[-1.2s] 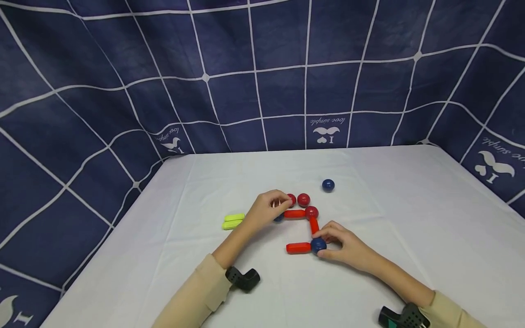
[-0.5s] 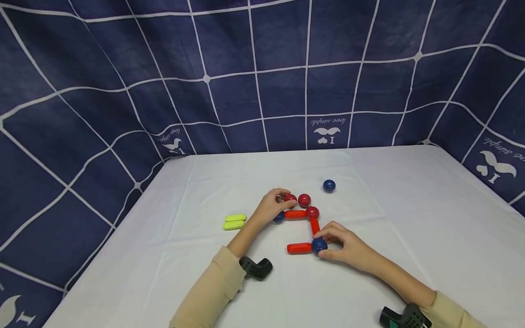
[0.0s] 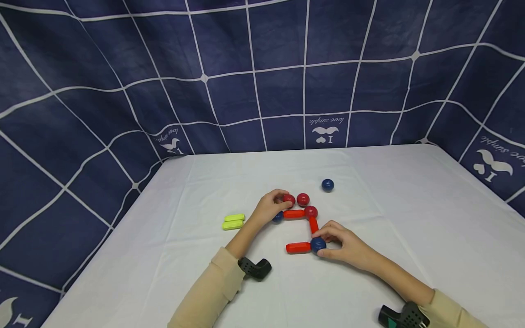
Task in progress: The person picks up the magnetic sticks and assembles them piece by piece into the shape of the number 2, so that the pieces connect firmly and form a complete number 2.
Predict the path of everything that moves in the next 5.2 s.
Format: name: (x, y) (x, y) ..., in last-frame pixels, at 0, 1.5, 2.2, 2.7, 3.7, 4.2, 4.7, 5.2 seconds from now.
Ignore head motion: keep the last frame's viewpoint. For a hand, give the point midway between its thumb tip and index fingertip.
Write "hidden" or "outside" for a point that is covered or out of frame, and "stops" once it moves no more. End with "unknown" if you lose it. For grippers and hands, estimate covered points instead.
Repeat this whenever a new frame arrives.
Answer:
red magnetic ball: (289, 200) (282, 237) (278, 244) (278, 247) (280, 238) stops
left hand: (288, 200) (284, 241) (280, 249) (280, 253) (283, 242) (268, 221) (233, 212) (234, 217)
right hand: (313, 248) (314, 248) (314, 248) (313, 247) (314, 238) stops

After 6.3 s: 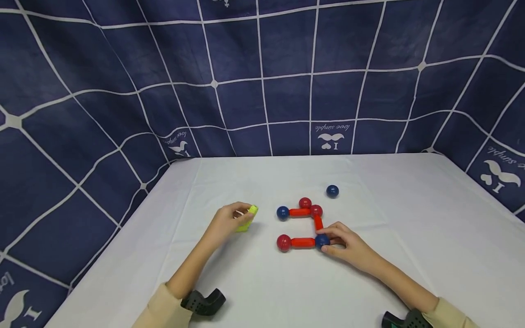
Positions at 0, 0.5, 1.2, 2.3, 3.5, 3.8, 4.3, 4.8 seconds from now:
yellow-green magnetic stick: (249, 213) (273, 257) (284, 264) stops
left hand: (248, 215) (271, 256) (282, 265) (279, 254) (286, 245) stops
right hand: (317, 243) (317, 243) (317, 242) (317, 243) (342, 198) (341, 189) (329, 198) (330, 200)

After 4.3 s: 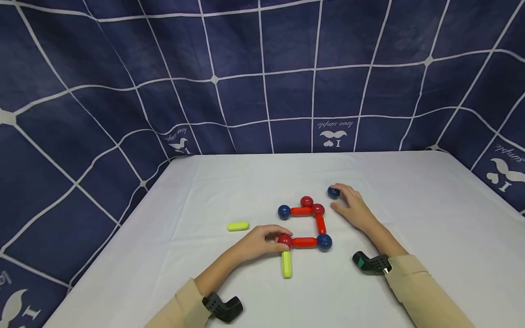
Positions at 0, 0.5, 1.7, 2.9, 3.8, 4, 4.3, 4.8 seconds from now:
blue magnetic ball: (334, 192) (334, 198) (305, 255) (292, 285) stops
right hand: (331, 197) (333, 199) (301, 258) (291, 292) (300, 266) (311, 250) (317, 243) (318, 243)

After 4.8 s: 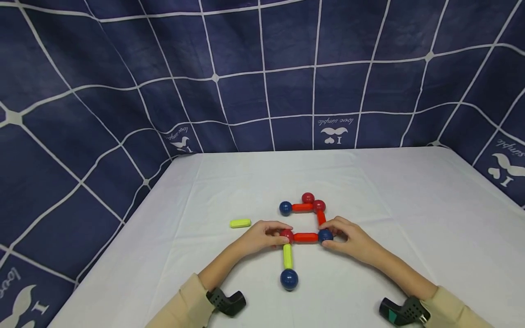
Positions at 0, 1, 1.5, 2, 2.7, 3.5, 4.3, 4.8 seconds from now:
yellow-green magnetic stick: (240, 223) (240, 223) (243, 221) (266, 219) (305, 262) (313, 281) (312, 279) (312, 276)
left hand: (289, 238) (239, 227) (240, 226) (265, 224) (303, 271) (310, 287) (304, 287) (303, 285)
right hand: (319, 240) (319, 240) (319, 240) (319, 240) (319, 239) (319, 238) (320, 229) (321, 200)

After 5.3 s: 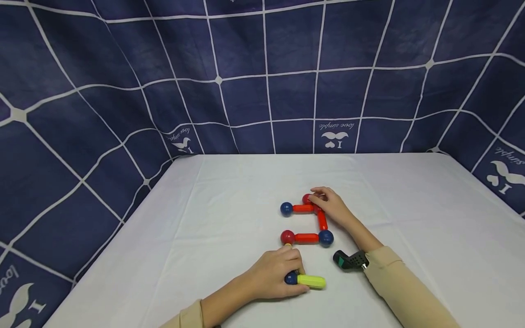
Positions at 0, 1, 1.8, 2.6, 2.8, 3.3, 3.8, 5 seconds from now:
assembly of red magnetic sticks and balls: (322, 221) (322, 221) (322, 221) (322, 221) (322, 221) (322, 221) (322, 221) (322, 199)
red magnetic ball: (288, 238) (288, 238) (288, 238) (288, 238) (288, 238) (288, 238) (288, 238) (290, 211)
red magnetic ball: (308, 200) (309, 194) (325, 221) (336, 264) (335, 270) (334, 278) (333, 279) (331, 235)
blue magnetic ball: (291, 278) (291, 278) (291, 277) (291, 277) (291, 276) (291, 276) (289, 274) (293, 241)
yellow-green magnetic stick: (312, 282) (311, 281) (311, 281) (311, 279) (311, 278) (311, 279) (310, 277) (312, 239)
left hand: (304, 289) (304, 289) (305, 289) (304, 288) (304, 287) (304, 288) (304, 284) (296, 246)
right hand: (309, 196) (307, 193) (323, 221) (331, 267) (330, 271) (328, 278) (328, 279) (325, 238)

